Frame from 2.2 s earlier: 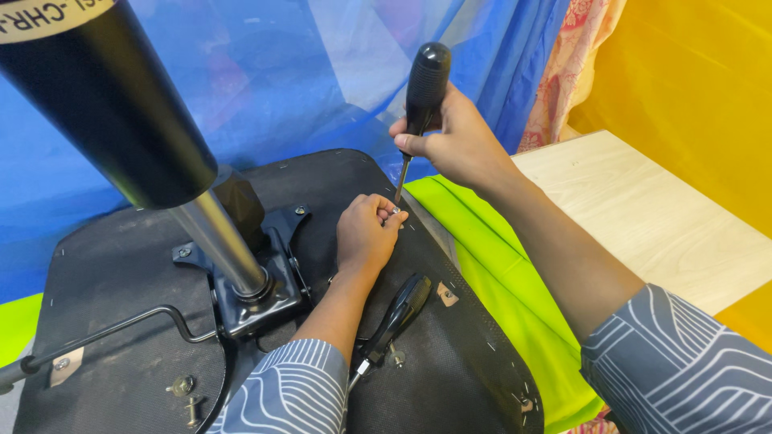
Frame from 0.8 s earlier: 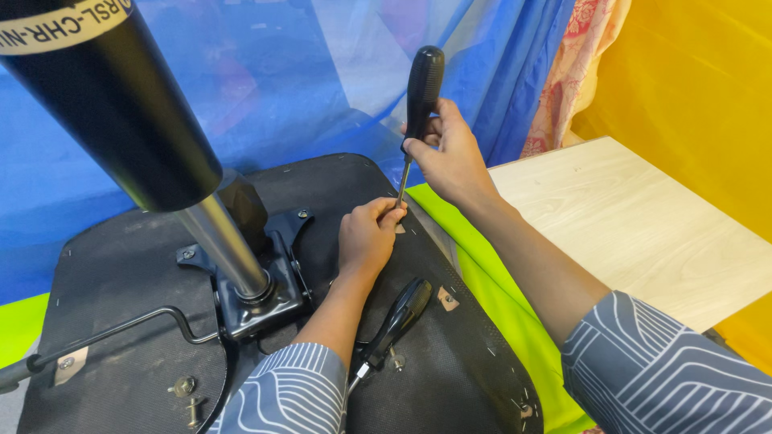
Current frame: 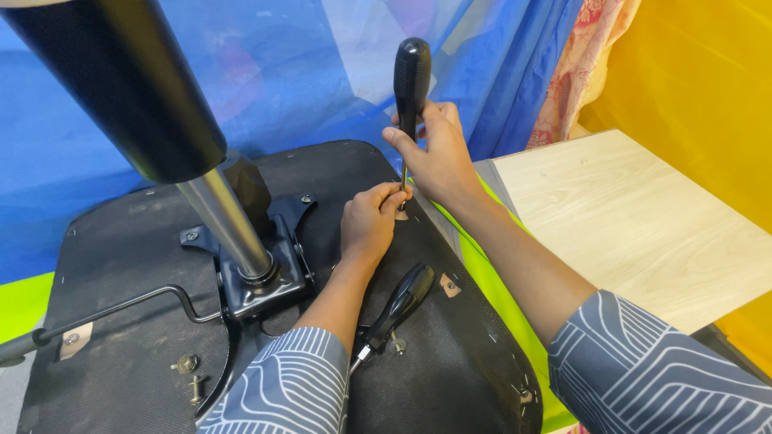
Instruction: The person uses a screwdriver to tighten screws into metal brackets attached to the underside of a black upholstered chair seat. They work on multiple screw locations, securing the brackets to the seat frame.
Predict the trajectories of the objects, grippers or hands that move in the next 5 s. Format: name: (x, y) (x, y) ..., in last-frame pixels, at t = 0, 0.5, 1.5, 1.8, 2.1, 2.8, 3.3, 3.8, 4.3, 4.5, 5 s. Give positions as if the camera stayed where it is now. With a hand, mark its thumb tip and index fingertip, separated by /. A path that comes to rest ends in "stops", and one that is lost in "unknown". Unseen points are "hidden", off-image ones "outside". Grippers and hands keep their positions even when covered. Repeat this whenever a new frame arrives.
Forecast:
black ribbed-handle flathead screwdriver: (408, 111) (422, 112) (421, 111) (424, 106) (423, 100) (392, 104) (405, 105) (396, 103) (425, 119) (442, 118) (408, 104)
left hand: (401, 193)/(407, 190) (407, 197)/(399, 195) (404, 186)/(409, 186) (404, 185)/(404, 178) (406, 188)/(409, 188) (400, 190)/(405, 185) (407, 188)/(402, 187) (404, 190)/(406, 172) (411, 188)/(403, 186) (414, 192)/(404, 195) (408, 191)/(393, 204)
right hand: (387, 132)/(399, 109) (395, 124)/(415, 102) (404, 127)/(418, 108) (400, 122)/(421, 100) (407, 119)/(428, 83) (385, 115)/(399, 82) (388, 114)/(407, 89) (389, 129)/(413, 92) (386, 141)/(409, 107) (396, 126)/(431, 98) (393, 136)/(423, 101)

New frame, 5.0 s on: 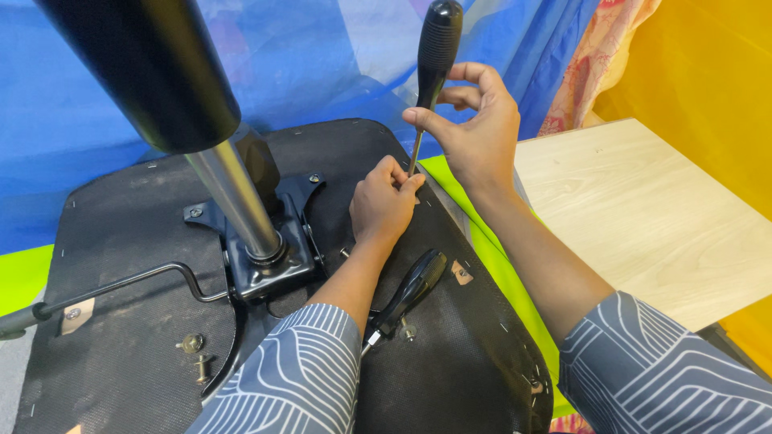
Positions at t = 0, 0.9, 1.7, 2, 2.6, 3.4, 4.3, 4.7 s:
black ribbed-handle flathead screwdriver: (429, 84) (497, 85) (532, 116) (532, 120) (517, 132) (430, 168) (507, 74) (466, 80)
left hand: (421, 177)/(405, 189) (421, 190)/(407, 170) (413, 183)/(415, 164) (426, 188)/(416, 176) (428, 181)/(417, 168) (413, 181)/(405, 159) (416, 186)/(415, 174) (417, 186)/(415, 173)
right hand: (411, 117)/(445, 82) (474, 108)/(505, 71) (506, 139)/(538, 91) (505, 147)/(531, 107) (498, 157)/(521, 114) (406, 180)/(428, 167) (515, 2)/(509, 61) (460, 29)/(459, 61)

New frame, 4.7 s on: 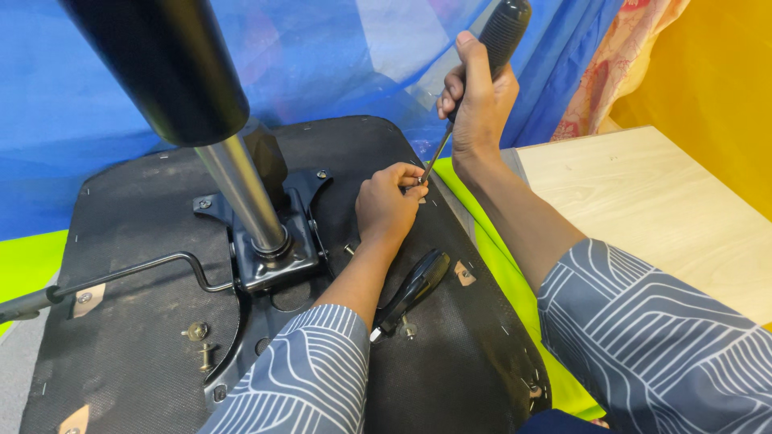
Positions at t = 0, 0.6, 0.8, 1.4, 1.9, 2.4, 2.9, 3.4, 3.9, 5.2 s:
black ribbed-handle flathead screwdriver: (474, 84) (464, 76) (464, 77) (445, 71) (440, 76) (449, 78) (487, 75) (505, 208) (508, 225) outside
small silver screw: (421, 182) (422, 182) (422, 183) (422, 184) (422, 182) (422, 182) (420, 182) (479, 204) (481, 264) hidden
left hand: (423, 188)/(421, 176) (421, 188)/(421, 176) (423, 188)/(419, 176) (426, 189)/(413, 181) (420, 185)/(423, 173) (428, 185)/(414, 175) (436, 183)/(426, 174) (481, 193)/(462, 192) (469, 286)/(475, 264) (51, 431)/(69, 409)
right hand: (470, 34)/(468, 66) (447, 31)/(452, 72) (444, 38)/(448, 58) (420, 105)/(443, 71) (429, 106)/(428, 83) (437, 95)/(445, 65) (468, 75)/(485, 61) (469, 215)/(474, 205) (493, 243)/(502, 231) outside

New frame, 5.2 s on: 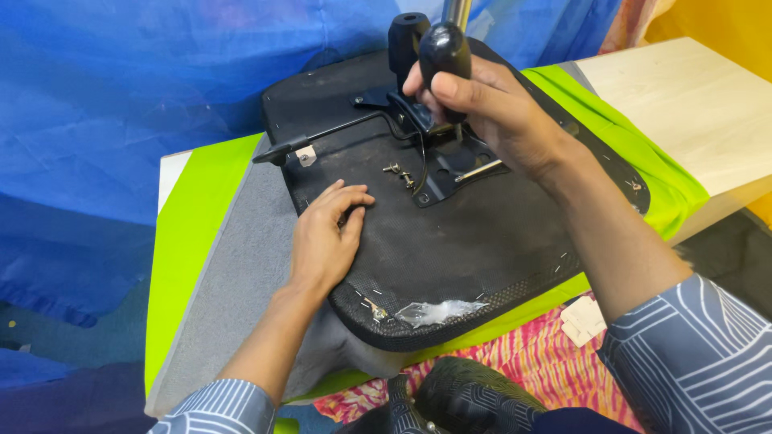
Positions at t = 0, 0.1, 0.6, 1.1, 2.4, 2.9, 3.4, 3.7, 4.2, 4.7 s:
black ribbed-handle flathead screwdriver: (450, 96) (438, 105) (415, 118) (369, 125) (344, 129) (343, 114) (348, 113) (352, 111) (339, 102) (358, 110)
small silver screw: hidden hidden (331, 211) (351, 209) (346, 217) (347, 212) (348, 211) (347, 209) (345, 211) (346, 218)
left hand: (361, 210)/(366, 200) (359, 210)/(363, 202) (348, 211)/(352, 193) (357, 200)/(369, 192) (356, 212)/(361, 200) (355, 213)/(356, 201) (349, 210)/(358, 197) (347, 208)/(356, 199) stops
right hand: (444, 87)/(416, 93) (464, 55)/(414, 93) (395, 130)/(398, 101) (353, 159)/(349, 117) (295, 131)/(315, 138) (292, 134)/(318, 140) (295, 128)/(328, 137) (297, 132)/(329, 137) (300, 129)/(315, 113) (317, 142)/(340, 124)

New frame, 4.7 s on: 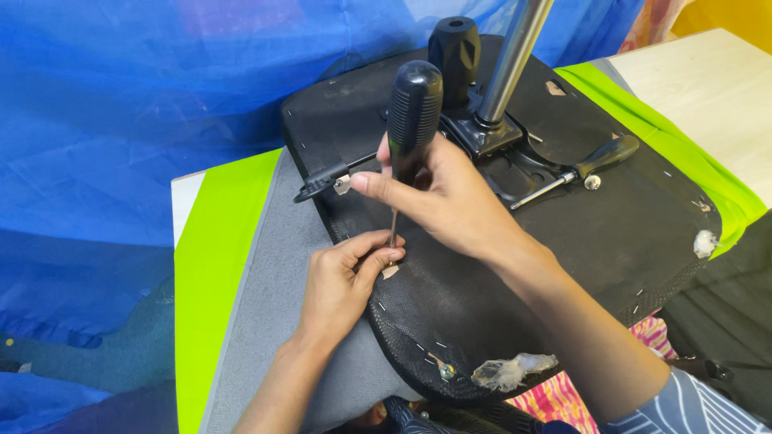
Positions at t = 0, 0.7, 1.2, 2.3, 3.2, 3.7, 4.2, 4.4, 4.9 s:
black ribbed-handle flathead screwdriver: (409, 145) (390, 156) (381, 155) (381, 153) (397, 145) (371, 166) (380, 143) (393, 137) (384, 149)
left hand: (395, 253)/(397, 239) (393, 246)/(408, 233) (385, 237)/(404, 230) (387, 245)/(394, 241) (392, 247)/(395, 238) (389, 246)/(392, 231) (382, 235)/(394, 218) (384, 231)/(395, 216) (387, 239)/(392, 231)
right hand: (364, 189)/(386, 161) (383, 199)/(375, 140) (373, 199)/(372, 137) (367, 198)/(376, 147) (379, 199)/(384, 166) (372, 210)/(359, 174) (381, 187)/(366, 143) (395, 173)/(383, 137) (390, 186)/(367, 149)

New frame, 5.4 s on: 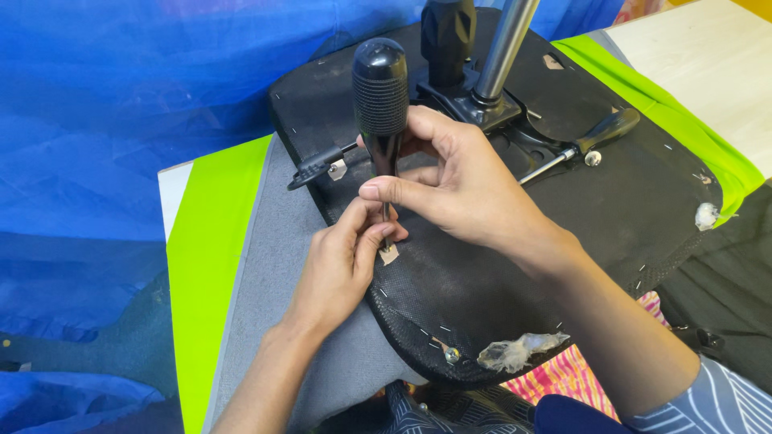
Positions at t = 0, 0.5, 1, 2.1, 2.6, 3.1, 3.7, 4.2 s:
black ribbed-handle flathead screwdriver: (382, 130) (389, 129) (391, 132) (353, 145) (353, 147) (386, 136) (382, 150) (405, 147)
left hand: (384, 223)/(388, 213) (384, 224)/(393, 209) (390, 228)/(396, 221) (380, 236)/(389, 227) (386, 233)/(386, 198) (378, 230)/(398, 222) (390, 226)/(407, 226) (387, 237)/(409, 229)
right hand: (372, 191)/(367, 145) (374, 188)/(373, 134) (387, 192)/(373, 145) (334, 194)/(344, 137) (367, 192)/(342, 139) (378, 190)/(381, 139) (359, 208)/(369, 158) (381, 201)/(414, 121)

